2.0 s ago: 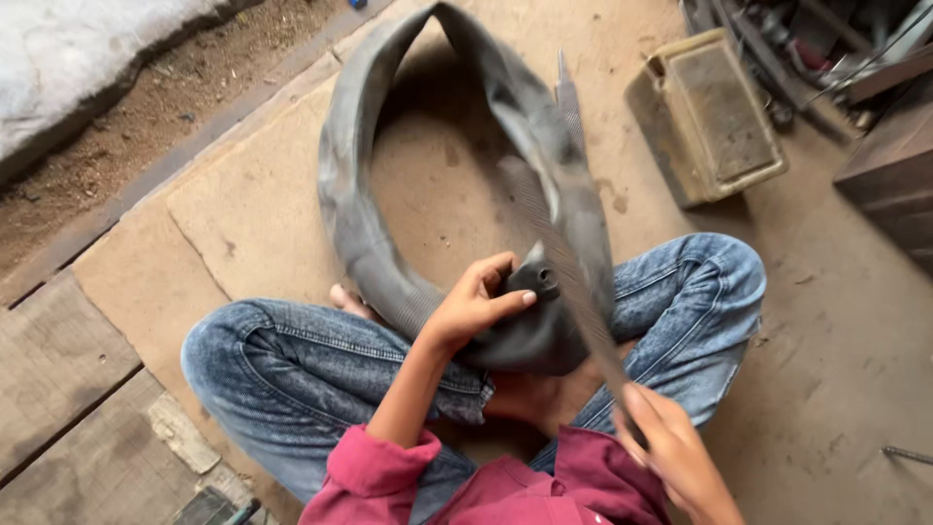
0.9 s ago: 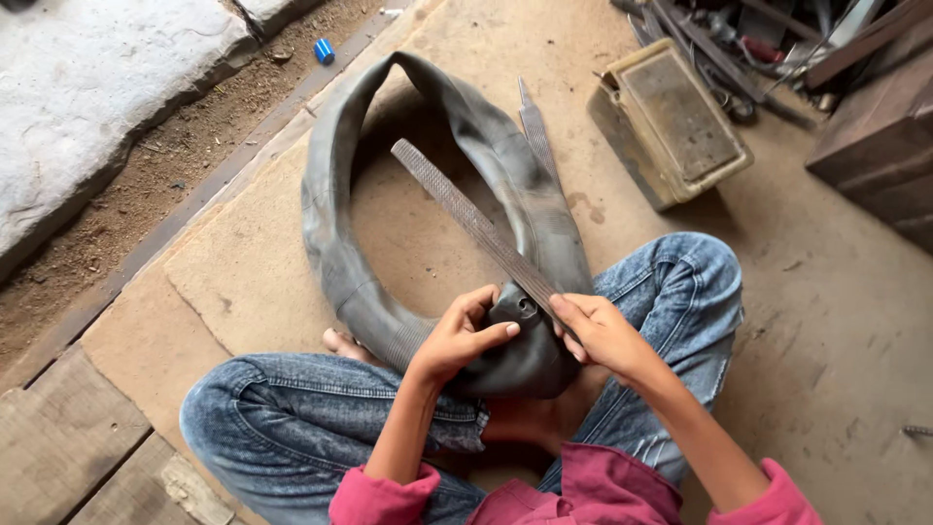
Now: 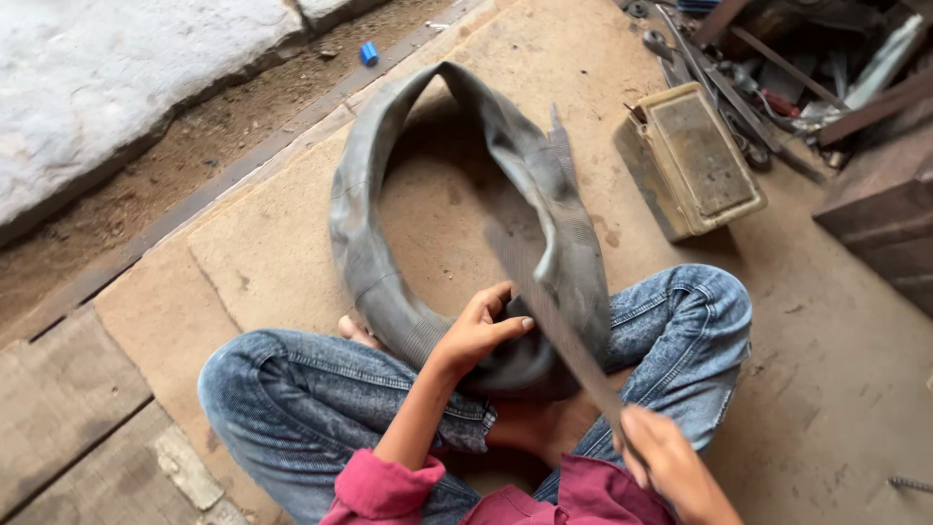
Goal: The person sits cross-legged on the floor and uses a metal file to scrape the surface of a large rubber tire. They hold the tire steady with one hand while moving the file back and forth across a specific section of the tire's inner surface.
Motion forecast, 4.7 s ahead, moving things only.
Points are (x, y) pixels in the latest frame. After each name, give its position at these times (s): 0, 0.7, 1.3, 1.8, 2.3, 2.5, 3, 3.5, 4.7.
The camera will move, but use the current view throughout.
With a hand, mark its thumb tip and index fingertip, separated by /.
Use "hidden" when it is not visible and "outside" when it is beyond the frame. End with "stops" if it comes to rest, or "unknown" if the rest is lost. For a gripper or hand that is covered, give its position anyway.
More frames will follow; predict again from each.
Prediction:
long metal rasp file: (561, 335) (565, 342) (518, 236) (508, 283) (520, 281) (517, 231) (522, 275) (532, 324) (557, 334)
left hand: (528, 324)/(537, 299) (506, 306)/(515, 283) (505, 311)/(504, 301) (500, 311)/(517, 279) (508, 318)/(523, 296) (508, 321)/(504, 312) (509, 315)/(509, 307) (496, 312)/(509, 290) (510, 318)/(527, 287)
right hand: (625, 412)/(615, 444) (623, 433)/(613, 462) (566, 321)/(557, 356) (567, 356)/(562, 385) (568, 365)/(565, 398) (562, 311)/(554, 343) (574, 363)/(572, 393) (584, 414)/(570, 412) (609, 419)/(611, 421)

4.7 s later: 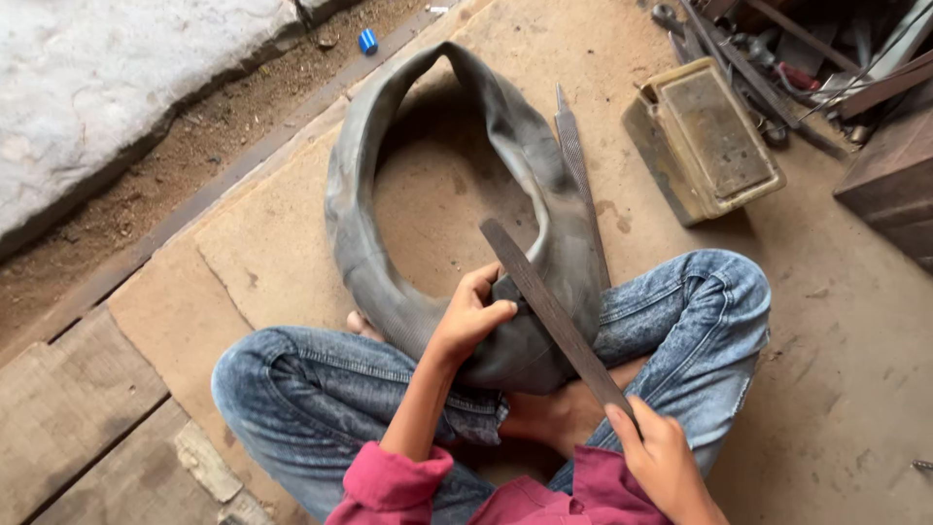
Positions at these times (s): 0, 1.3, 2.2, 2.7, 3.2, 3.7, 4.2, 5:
long metal rasp file: (558, 324) (548, 320) (463, 228) (505, 246) (556, 308) (549, 293) (513, 219) (569, 315)
left hand: (508, 310)/(524, 277) (503, 303)/(520, 277) (515, 306)/(523, 287) (523, 304)/(536, 278) (517, 307)/(512, 294) (515, 307)/(505, 297) (516, 306)/(509, 295) (502, 295)/(501, 287)
right hand: (614, 408)/(617, 409) (610, 398)/(612, 405) (531, 302)/(555, 320) (570, 324)/(585, 332) (612, 387)/(619, 384) (608, 385)/(615, 391) (569, 304)/(587, 322) (622, 402)/(615, 402)

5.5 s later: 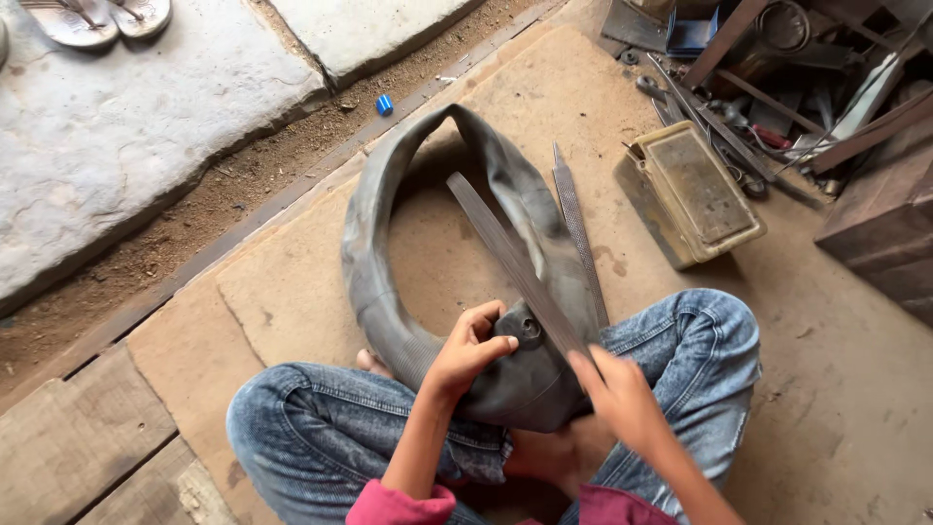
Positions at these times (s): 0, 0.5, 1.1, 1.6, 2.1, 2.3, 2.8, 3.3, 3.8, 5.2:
grey rubber inner tube: (563, 277) (560, 284) (580, 283) (559, 269) (570, 276) (574, 280) (551, 262) (553, 271) (565, 271) (562, 277)
long metal rasp file: (522, 274) (486, 280) (495, 291) (562, 342) (577, 360) (558, 342) (572, 358) (556, 335) (536, 285) (545, 352)
left hand: (515, 343)/(512, 334) (514, 349)/(529, 314) (527, 348)/(535, 321) (520, 347)/(514, 330) (510, 353)/(513, 329) (526, 372)/(538, 326) (509, 358)/(522, 323) (448, 306)/(501, 337) (432, 294)/(510, 335) (424, 314)/(511, 324)
right hand: (579, 361)/(588, 376) (553, 354)/(568, 365) (568, 374)/(584, 379) (619, 429)/(619, 418) (642, 439)/(653, 446) (627, 424)/(635, 427) (634, 442)/(641, 446) (612, 424)/(615, 433) (584, 368)/(597, 403) (615, 440)/(624, 452)

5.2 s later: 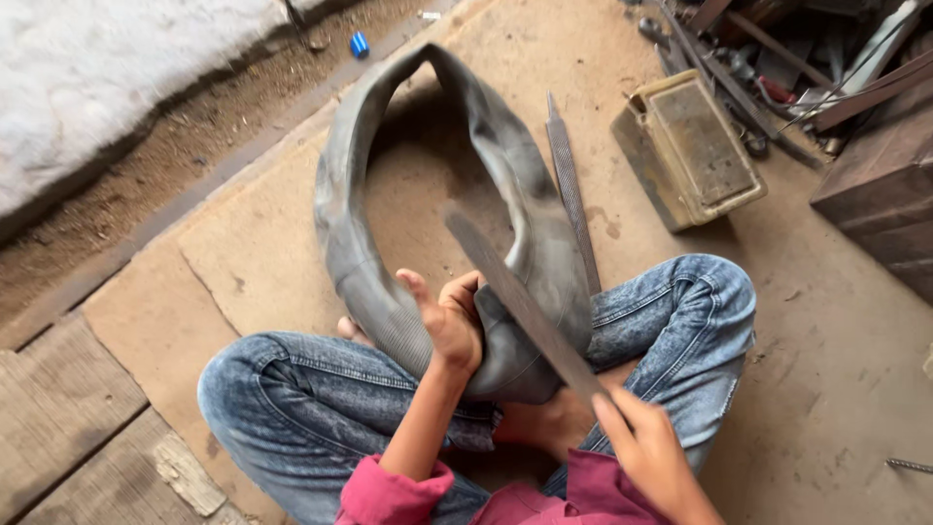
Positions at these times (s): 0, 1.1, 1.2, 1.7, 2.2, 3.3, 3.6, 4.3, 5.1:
long metal rasp file: (531, 318) (486, 241) (516, 256) (507, 259) (566, 347) (520, 260) (547, 344) (550, 339) (506, 242)
left hand: (404, 280)/(496, 290) (414, 278)/(515, 278) (400, 270)/(498, 297) (416, 284)/(506, 290) (514, 323)/(518, 308) (514, 318)/(516, 294) (508, 322)/(515, 285) (515, 325)/(521, 294) (515, 321)/(517, 294)
right hand: (600, 405)/(608, 416) (545, 337)/(548, 363) (585, 371)/(569, 374) (555, 351)/(572, 355) (623, 440)/(614, 443) (579, 356)/(584, 384) (592, 430)/(585, 440) (597, 420)/(565, 382) (541, 319)/(527, 280)

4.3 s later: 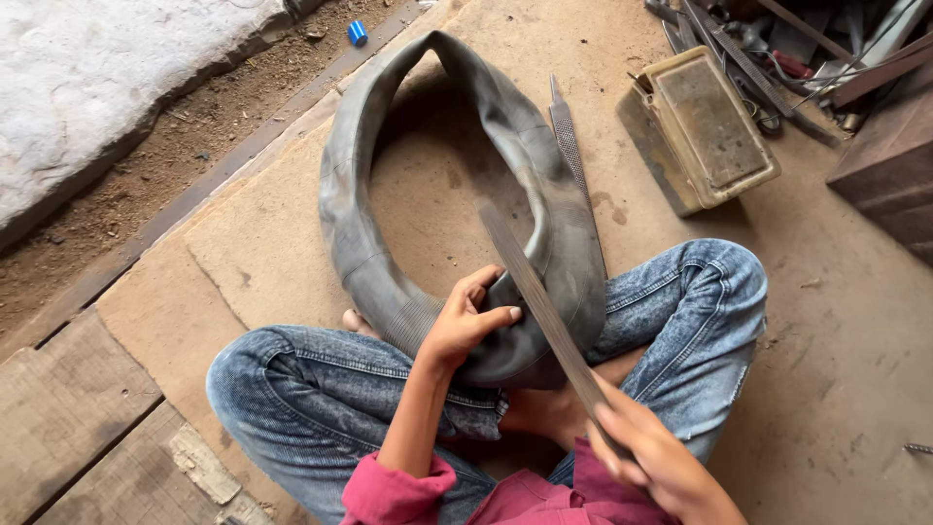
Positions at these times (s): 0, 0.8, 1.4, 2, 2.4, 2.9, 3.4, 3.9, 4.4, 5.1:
long metal rasp file: (554, 328) (507, 231) (501, 220) (517, 220) (553, 320) (554, 315) (527, 247) (527, 221) (510, 229) (512, 239)
right hand: (600, 410)/(570, 372) (543, 309)/(529, 269) (540, 280)/(520, 242) (560, 298)/(546, 257) (599, 413)/(589, 361) (602, 400)/(585, 348) (569, 341)/(555, 294) (560, 289)/(550, 251) (551, 308)/(540, 268) (557, 337)/(543, 298)

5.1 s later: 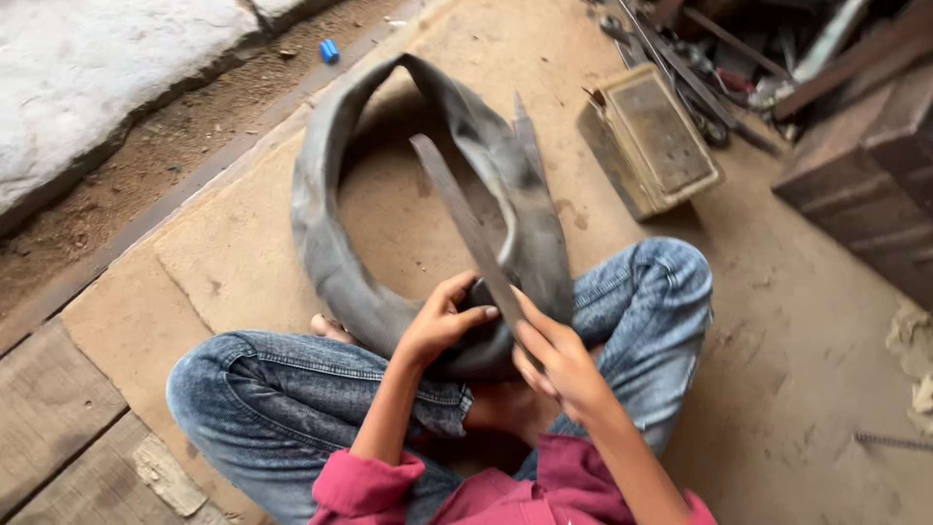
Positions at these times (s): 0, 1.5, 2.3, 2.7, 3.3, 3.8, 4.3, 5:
long metal rasp file: (474, 245) (551, 338) (486, 248) (531, 328) (541, 322) (506, 269) (473, 242) (485, 265)
left hand: (495, 315)/(501, 288) (499, 313)/(497, 297) (496, 312)/(497, 287) (495, 318)/(502, 285) (495, 314)/(497, 288) (493, 311)/(496, 283) (496, 309)/(500, 266) (495, 312)/(498, 273)
right hand: (522, 335)/(508, 300) (597, 416)/(583, 370) (523, 330)/(518, 290) (588, 406)/(575, 361) (587, 408)/(573, 365) (545, 347)/(532, 311) (509, 330)/(503, 291) (530, 350)/(523, 308)

